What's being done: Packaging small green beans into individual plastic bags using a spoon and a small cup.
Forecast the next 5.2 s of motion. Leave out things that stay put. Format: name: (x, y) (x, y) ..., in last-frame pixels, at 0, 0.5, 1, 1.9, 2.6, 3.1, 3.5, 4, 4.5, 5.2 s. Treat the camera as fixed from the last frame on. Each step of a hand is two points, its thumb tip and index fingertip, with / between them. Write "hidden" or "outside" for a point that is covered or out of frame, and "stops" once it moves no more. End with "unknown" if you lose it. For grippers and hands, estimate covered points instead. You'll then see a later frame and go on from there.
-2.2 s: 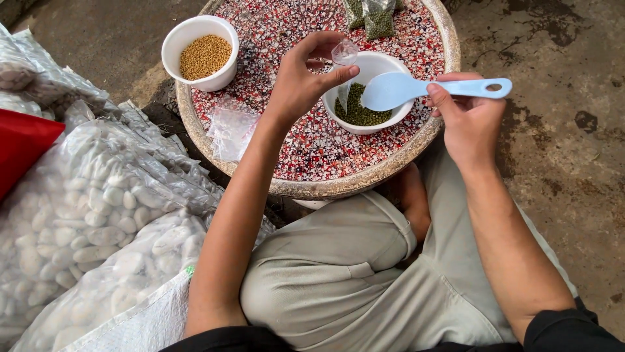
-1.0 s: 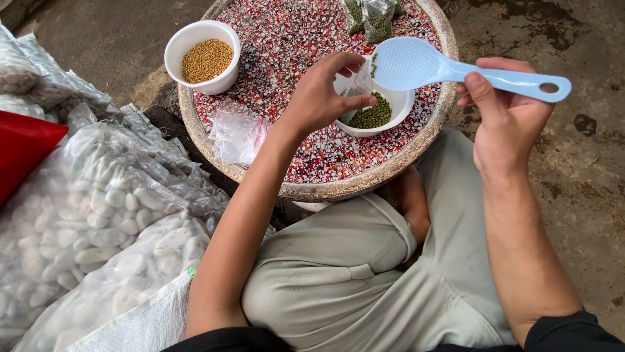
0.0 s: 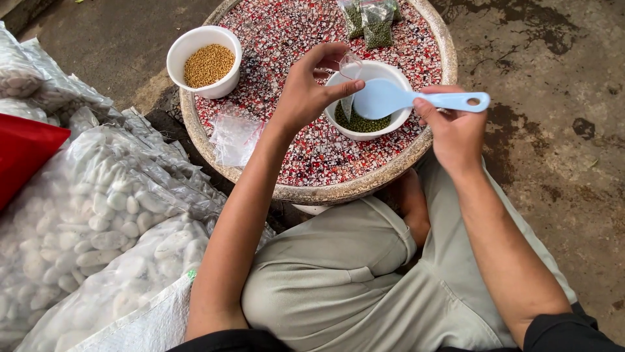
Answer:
light blue plastic spoon: (408, 100) (409, 102) (449, 78) (452, 72) (408, 99) (408, 101) (405, 101) (409, 97) (452, 70) (405, 104)
small clear plastic bag: (349, 81) (343, 77) (347, 87) (354, 90) (339, 71) (340, 71) (340, 71) (336, 63) (353, 90) (338, 71)
left hand: (364, 90)/(349, 51) (359, 81)/(343, 45) (365, 94)/(353, 55) (368, 93)/(356, 60) (351, 72)/(334, 43) (354, 74)/(335, 43) (354, 72)/(336, 40) (348, 64)/(330, 35) (369, 96)/(359, 61) (351, 73)/(334, 44)
right hand: (417, 105)/(422, 92) (421, 101)/(425, 91) (473, 78)/(479, 69) (464, 85)/(475, 69) (417, 107)/(422, 91) (413, 105)/(420, 94) (415, 102)/(419, 92) (431, 95)/(432, 87) (478, 78)/(489, 66) (416, 113)/(419, 97)

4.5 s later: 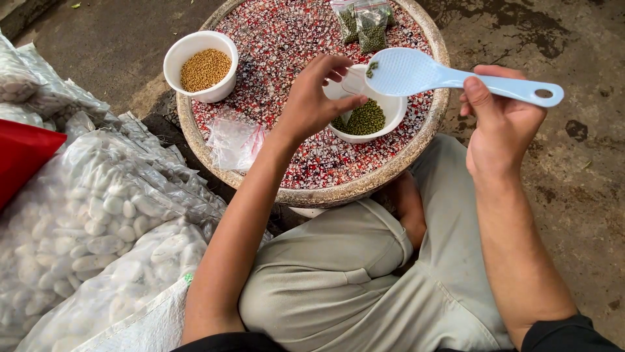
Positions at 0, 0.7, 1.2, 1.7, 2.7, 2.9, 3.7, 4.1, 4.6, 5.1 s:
light blue plastic spoon: (444, 76) (399, 109) (386, 117) (403, 107) (448, 78) (433, 90) (407, 103) (406, 106) (395, 113) (395, 114)
small clear plastic bag: (349, 95) (334, 76) (333, 77) (331, 78) (349, 97) (353, 103) (337, 86) (336, 83) (332, 79) (328, 76)
left hand: (364, 101)/(354, 67) (346, 79)/(330, 50) (346, 79)/(328, 50) (344, 77)/(326, 49) (366, 107)/(354, 70) (370, 114)/(357, 76) (349, 86)/(334, 58) (348, 85)/(331, 58) (342, 78)/(326, 50) (339, 74)/(321, 50)
right hand: (469, 84)/(479, 73) (410, 118)/(412, 102) (387, 126)/(392, 113) (407, 111)/(415, 99) (471, 84)/(483, 73) (440, 103)/(456, 86) (411, 112)/(418, 96) (411, 111)/(417, 97) (404, 114)/(408, 105) (404, 116)/(409, 108)

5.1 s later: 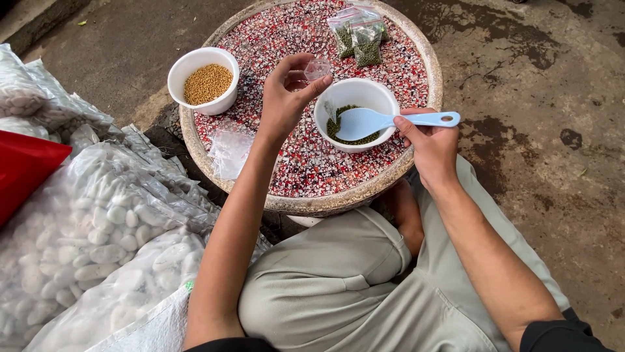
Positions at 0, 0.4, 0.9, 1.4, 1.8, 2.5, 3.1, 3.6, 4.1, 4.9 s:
light blue plastic spoon: (388, 120) (412, 105) (427, 95) (396, 116) (404, 112) (389, 122) (425, 92) (411, 105) (417, 107) (393, 117)
small clear plastic bag: (322, 85) (322, 86) (347, 109) (331, 96) (331, 95) (327, 90) (341, 107) (348, 113) (332, 101) (319, 87)
left hand: (332, 83)/(315, 60) (330, 83)/(315, 61) (362, 119)/(351, 86) (346, 94)/(327, 68) (345, 95)/(326, 68) (341, 90)/(321, 64) (357, 117)/(346, 82) (359, 125)/(349, 87) (344, 97)/(330, 73) (327, 81)/(310, 59)
right hand: (396, 122)/(401, 115) (440, 100)/(439, 95) (434, 107)/(446, 92) (403, 123)/(410, 114) (399, 118)/(406, 108) (396, 119)/(402, 115) (448, 92)/(454, 88) (413, 118)/(424, 106) (432, 108)/(438, 101) (398, 122)/(403, 111)

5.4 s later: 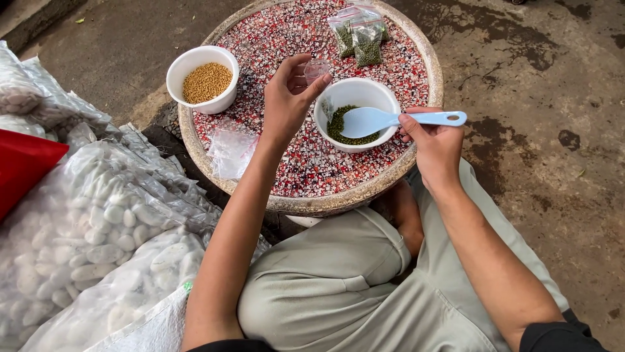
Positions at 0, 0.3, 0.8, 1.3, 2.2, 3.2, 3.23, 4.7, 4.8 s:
light blue plastic spoon: (393, 119) (408, 107) (423, 99) (393, 121) (394, 121) (396, 118) (395, 118) (419, 98) (424, 97)
small clear plastic bag: (321, 85) (324, 87) (348, 109) (331, 100) (331, 100) (330, 92) (330, 92) (348, 110) (342, 108)
left hand: (329, 81)/(311, 59) (334, 85)/(316, 61) (364, 121)/(354, 81) (349, 101)/(331, 71) (347, 100)/(329, 73) (340, 91)/(327, 64) (340, 91)/(326, 64) (363, 118)/(352, 80) (358, 111)/(349, 80)
right hand: (402, 120)/(406, 112) (431, 106)/(432, 97) (429, 110)/(439, 96) (398, 128)/(405, 117) (395, 122)/(403, 114) (405, 118)/(408, 110) (404, 118)/(407, 111) (427, 109)/(436, 96) (433, 109)/(442, 96)

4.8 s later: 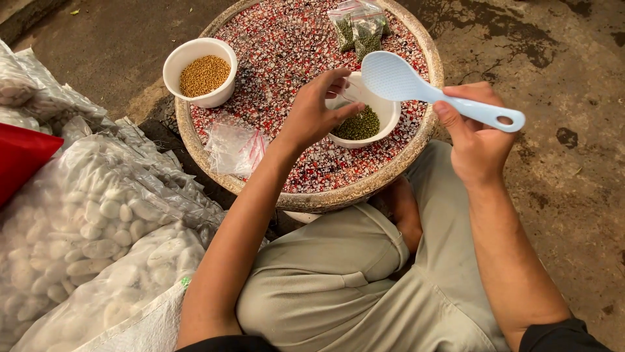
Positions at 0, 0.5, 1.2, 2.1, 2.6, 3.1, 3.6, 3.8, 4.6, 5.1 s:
light blue plastic spoon: (429, 93) (397, 113) (404, 106) (386, 116) (401, 112) (387, 118) (417, 98) (434, 85) (420, 100) (383, 118)
small clear plastic bag: (344, 103) (328, 86) (329, 86) (327, 85) (323, 78) (324, 79) (329, 84) (340, 94) (329, 87) (328, 87)
left hand: (360, 107)/(352, 75) (339, 82)/(324, 59) (344, 83)/(323, 58) (341, 80)/(321, 56) (334, 74)/(316, 50) (336, 75)/(318, 50) (341, 81)/(324, 56) (351, 100)/(345, 69) (344, 82)/(325, 56) (344, 83)/(324, 56)
right hand: (437, 105)/(447, 92) (400, 119)/(406, 107) (407, 107)/(421, 100) (395, 112)/(401, 109) (412, 113)/(415, 104) (396, 120)/(400, 112) (442, 98)/(442, 90) (462, 90)/(466, 81) (431, 99)/(440, 93) (383, 122)/(394, 111)

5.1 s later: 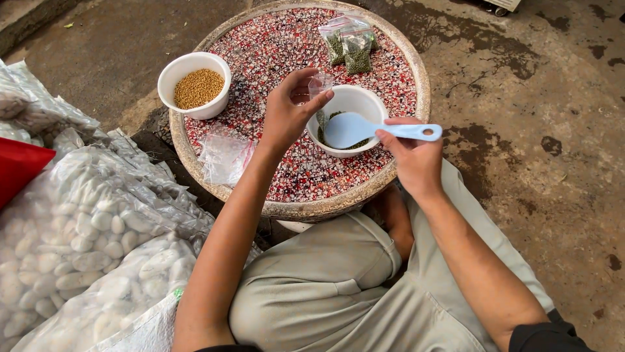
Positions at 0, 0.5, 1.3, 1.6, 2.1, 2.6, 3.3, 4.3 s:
light blue plastic spoon: (374, 130) (369, 132) (374, 131) (391, 121) (380, 126) (391, 120) (415, 105) (376, 130)
small clear plastic bag: (320, 101) (320, 101) (320, 101) (322, 99) (323, 98) (322, 96) (342, 114) (323, 96)
left hand: (335, 97)/(316, 72) (335, 97)/(316, 73) (335, 98)/(317, 73) (334, 97)/(319, 72) (334, 96)/(319, 72) (331, 92)/(317, 68) (355, 123)/(348, 90) (331, 92)/(318, 67)
right hand: (373, 133)/(384, 123) (368, 136)/(378, 128) (372, 133)/(383, 129) (397, 123)/(405, 116) (388, 130)/(393, 121) (411, 120)/(411, 112) (419, 114)/(433, 103) (383, 133)/(387, 123)

